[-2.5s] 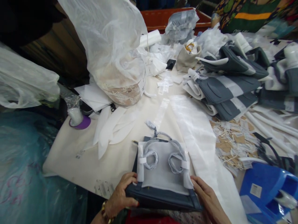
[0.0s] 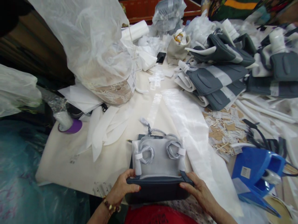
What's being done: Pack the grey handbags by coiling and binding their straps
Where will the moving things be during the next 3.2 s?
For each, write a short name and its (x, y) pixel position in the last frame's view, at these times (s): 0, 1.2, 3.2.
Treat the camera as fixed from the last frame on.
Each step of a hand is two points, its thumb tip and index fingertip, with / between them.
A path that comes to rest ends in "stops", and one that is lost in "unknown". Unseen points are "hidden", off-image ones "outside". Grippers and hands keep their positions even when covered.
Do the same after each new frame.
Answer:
grey handbag with wrapped straps: (158, 170) (157, 167) (156, 160)
left hand: (138, 186)/(137, 175) (151, 168)/(155, 156) (163, 141)/(164, 141)
right hand: (180, 180)/(183, 185) (174, 165)/(178, 168) (273, 218)/(274, 207)

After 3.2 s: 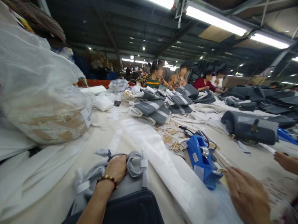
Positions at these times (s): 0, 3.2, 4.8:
grey handbag with wrapped straps: (119, 196) (112, 195) (130, 172)
right hand: (220, 177)/(216, 169) (127, 174)/(121, 171) (122, 155)/(122, 151)

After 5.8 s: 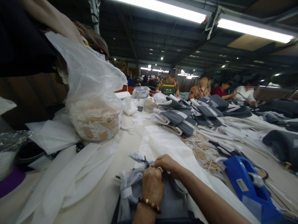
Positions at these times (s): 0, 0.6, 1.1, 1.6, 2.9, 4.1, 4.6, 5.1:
grey handbag with wrapped straps: (156, 202) (155, 205) (156, 206) (158, 207) outside outside stops
translucent white binding strip: (145, 146) (148, 164) (149, 161) (165, 153) outside outside outside outside
right hand: (150, 163)/(154, 167) (152, 165)/(156, 163) (152, 165)/(150, 156) (163, 161)/(160, 151) outside unknown

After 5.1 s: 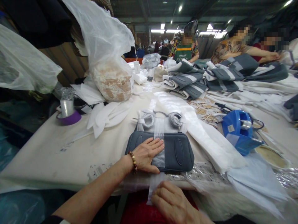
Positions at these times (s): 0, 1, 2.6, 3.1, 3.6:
translucent white binding strip: (159, 159) (159, 141) hidden hidden (160, 139)
left hand: (159, 173)/(164, 147) (157, 158)/(160, 159) unknown
right hand: (156, 203)/(151, 207) (158, 144)/(160, 151) (260, 127)/(255, 131) unknown

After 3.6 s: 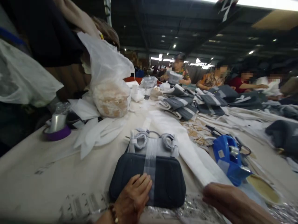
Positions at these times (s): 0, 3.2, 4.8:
translucent white binding strip: (150, 165) hidden (147, 171)
right hand: (204, 197)/(213, 215) (236, 191)/(236, 197) (151, 202)/(146, 198)

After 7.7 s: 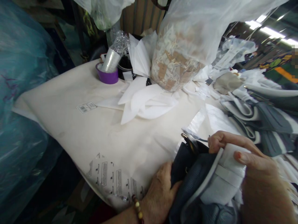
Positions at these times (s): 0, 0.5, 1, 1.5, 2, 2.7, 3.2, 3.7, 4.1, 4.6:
grey handbag with wrapped straps: (210, 187) outside outside outside outside outside outside outside outside outside
left hand: (183, 182)/(180, 164) (201, 195)/(199, 193) (183, 207)/(182, 193) outside outside outside outside/(183, 216) outside/(178, 217) outside/(184, 222) outside
right hand: (235, 152)/(215, 150) outside unknown

